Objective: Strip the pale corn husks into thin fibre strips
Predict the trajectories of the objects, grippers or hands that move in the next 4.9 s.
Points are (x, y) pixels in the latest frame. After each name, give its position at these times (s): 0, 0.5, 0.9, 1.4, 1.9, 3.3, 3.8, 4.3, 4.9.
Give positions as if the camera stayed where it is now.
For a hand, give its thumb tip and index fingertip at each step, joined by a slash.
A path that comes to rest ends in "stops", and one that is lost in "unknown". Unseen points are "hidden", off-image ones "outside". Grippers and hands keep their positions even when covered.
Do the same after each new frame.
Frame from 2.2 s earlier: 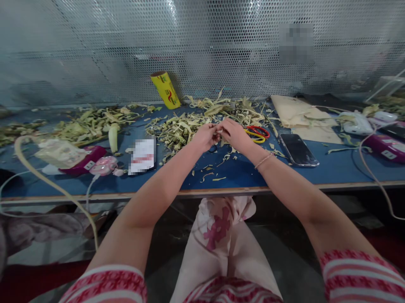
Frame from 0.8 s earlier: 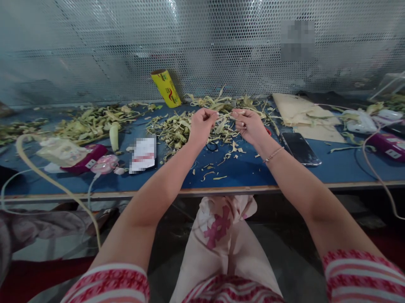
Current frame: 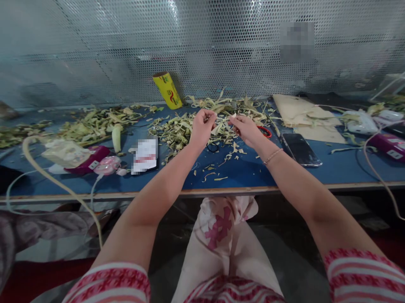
left hand: (218, 111)/(214, 116) (226, 117)/(222, 120) (228, 118)/(225, 122) (222, 117)/(218, 127) (222, 122)/(220, 127) (225, 119)/(219, 129) (225, 118)/(220, 127) (226, 120)/(221, 128) (226, 116)/(223, 127)
right hand: (227, 115)/(230, 122) (228, 116)/(232, 124) (228, 116)/(231, 120) (219, 122)/(224, 126) (221, 119)/(229, 126) (222, 130)/(231, 133) (226, 132)/(228, 132) (223, 124)/(233, 131) (226, 123)/(231, 126)

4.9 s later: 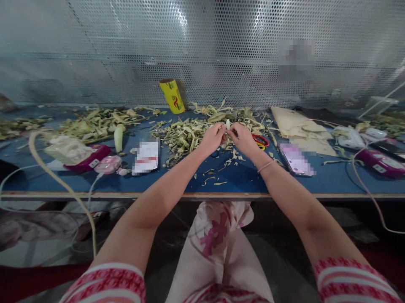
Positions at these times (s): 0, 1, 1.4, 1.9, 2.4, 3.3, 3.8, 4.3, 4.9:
left hand: (228, 124)/(224, 134) (228, 133)/(226, 134) (226, 135)/(226, 137) (229, 136)/(228, 139) (230, 135)/(229, 132) (228, 127)/(225, 130) (225, 122)/(222, 130) (227, 128)/(227, 129) (229, 131)/(227, 135)

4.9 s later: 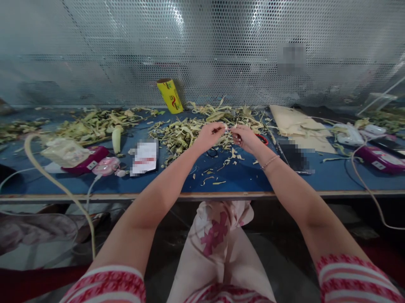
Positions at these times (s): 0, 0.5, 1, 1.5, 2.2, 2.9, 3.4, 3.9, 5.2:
small pale corn husk piece: (228, 130) (229, 133) (225, 130) (220, 125) (225, 129) (225, 126) (225, 129) stops
left hand: (227, 130)/(226, 135) (228, 138)/(225, 139) (225, 138)/(221, 136) (218, 126)/(216, 126) (227, 132)/(225, 132) (227, 129)/(224, 133) (228, 136)/(226, 137) (231, 131)/(228, 136) (225, 130)/(224, 129)
right hand: (226, 128)/(235, 132) (225, 131)/(233, 133) (230, 136)/(225, 128) (230, 131)/(224, 130) (229, 129)/(225, 131) (231, 126)/(231, 121) (225, 131)/(226, 129) (225, 130)/(227, 124) (227, 132)/(223, 132)

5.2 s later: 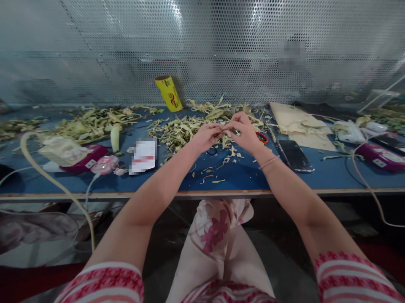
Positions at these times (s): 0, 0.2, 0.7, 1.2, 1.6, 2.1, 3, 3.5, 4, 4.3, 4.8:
left hand: (224, 128)/(223, 127) (227, 129)/(226, 129) (230, 130)/(226, 134) (228, 133)/(226, 137) (230, 129)/(227, 136) (228, 124)/(226, 134) (230, 133)/(228, 137) (226, 132)/(226, 132) (228, 130)/(223, 128) (230, 132)/(226, 132) (229, 130)/(228, 132)
right hand: (226, 130)/(222, 129) (227, 127)/(224, 129) (231, 120)/(231, 121) (224, 129)/(227, 127) (226, 130)/(224, 129) (230, 122)/(229, 123) (227, 121)/(227, 127) (227, 126)/(226, 126) (227, 125)/(227, 124) (226, 127)/(227, 125) (227, 130)/(229, 126)

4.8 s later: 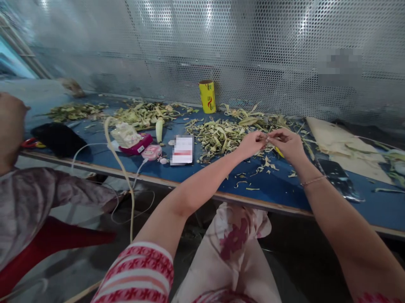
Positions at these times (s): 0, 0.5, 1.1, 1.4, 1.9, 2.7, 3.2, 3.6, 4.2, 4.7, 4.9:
left hand: (267, 140)/(266, 142) (264, 139)/(264, 140) (265, 138)/(265, 139) (265, 138)/(263, 137) (266, 141)/(264, 139) (265, 139)/(261, 134) (263, 136)/(256, 132) (264, 137)/(258, 133) stops
right hand: (266, 139)/(268, 136) (267, 138)/(266, 136) (266, 137)/(265, 137) (268, 135)/(267, 135) (267, 134)/(266, 134) (268, 135)/(266, 136) (266, 135)/(262, 132) stops

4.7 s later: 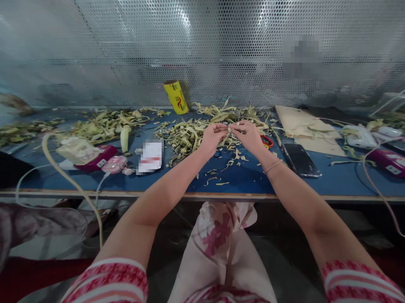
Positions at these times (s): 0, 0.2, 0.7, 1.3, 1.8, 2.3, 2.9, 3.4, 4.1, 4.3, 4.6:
left hand: (228, 132)/(226, 128) (229, 133)/(226, 128) (227, 134)/(224, 128) (227, 133)/(225, 129) (230, 133)/(226, 130) (228, 136)/(226, 127) (228, 124)/(226, 132) (229, 125)/(224, 129) (225, 120)/(221, 128) stops

